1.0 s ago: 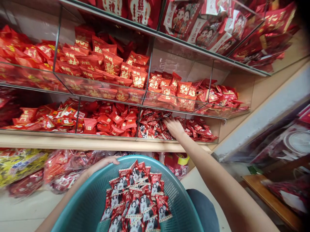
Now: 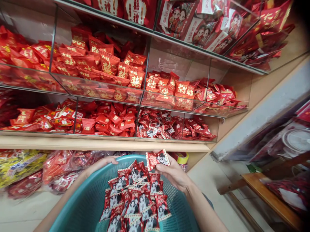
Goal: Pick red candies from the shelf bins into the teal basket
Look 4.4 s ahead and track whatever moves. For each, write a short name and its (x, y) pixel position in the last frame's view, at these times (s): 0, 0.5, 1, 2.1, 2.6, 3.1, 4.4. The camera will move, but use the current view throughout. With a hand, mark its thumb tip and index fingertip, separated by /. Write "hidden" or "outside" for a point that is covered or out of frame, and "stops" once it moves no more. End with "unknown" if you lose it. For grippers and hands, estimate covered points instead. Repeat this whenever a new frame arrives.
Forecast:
teal plastic basket: (126, 204) (126, 207) (126, 209) (124, 213) hidden hidden (127, 206)
red candy packet with couple picture: (158, 159) (161, 174) (160, 184) (156, 181) (155, 180) (155, 185) (150, 179)
right hand: (157, 167)/(155, 150) (161, 181)/(160, 167) (163, 193)/(161, 176) (155, 201)/(155, 196) (133, 221)/(131, 199) (154, 197)/(155, 184) (148, 137)/(148, 130)

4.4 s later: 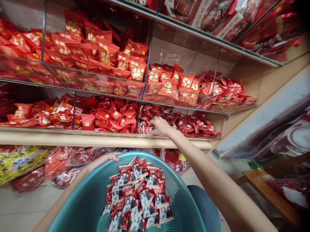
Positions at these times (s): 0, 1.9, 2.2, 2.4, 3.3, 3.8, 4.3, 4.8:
red candy packet with couple picture: (150, 128) (139, 190) (136, 188) stops
right hand: (150, 133)/(149, 127) (140, 187)/(145, 187) (151, 182)/(154, 184) (152, 184)/(153, 180) (145, 207)/(151, 197) (141, 213)/(146, 202) (161, 130)/(160, 130) (157, 125)/(157, 128)

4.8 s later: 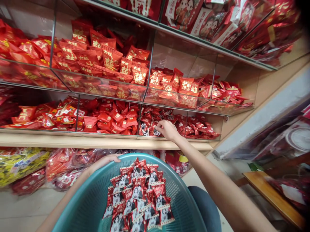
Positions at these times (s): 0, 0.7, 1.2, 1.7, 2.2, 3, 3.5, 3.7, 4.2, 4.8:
teal plastic basket: (130, 203) (128, 208) (127, 208) hidden hidden (130, 200) (132, 191) (132, 192) (131, 193) (130, 195)
red candy packet with couple picture: (156, 130) (160, 196) (155, 198) (151, 196) (152, 194) (149, 191) stops
right hand: (157, 127)/(158, 130) (166, 197)/(171, 202) (160, 201)/(165, 205) (154, 199)/(160, 205) (158, 187)/(160, 201) (162, 125)/(159, 120) (140, 106)/(141, 107) (141, 112)/(143, 108) (152, 127)/(150, 121) (141, 124)/(141, 126)

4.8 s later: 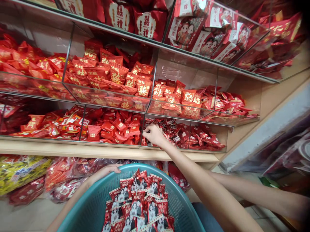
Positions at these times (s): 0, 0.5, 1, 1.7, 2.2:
teal plastic basket: (131, 211) (130, 212) (128, 213) (127, 215) (127, 218)
red candy packet with couple picture: (147, 133) (151, 133) (151, 148) (148, 158) (149, 158)
right hand: (144, 133)/(144, 135) (157, 128)/(157, 130) (159, 159)/(155, 158) (158, 168)/(154, 169) (159, 170)/(155, 170)

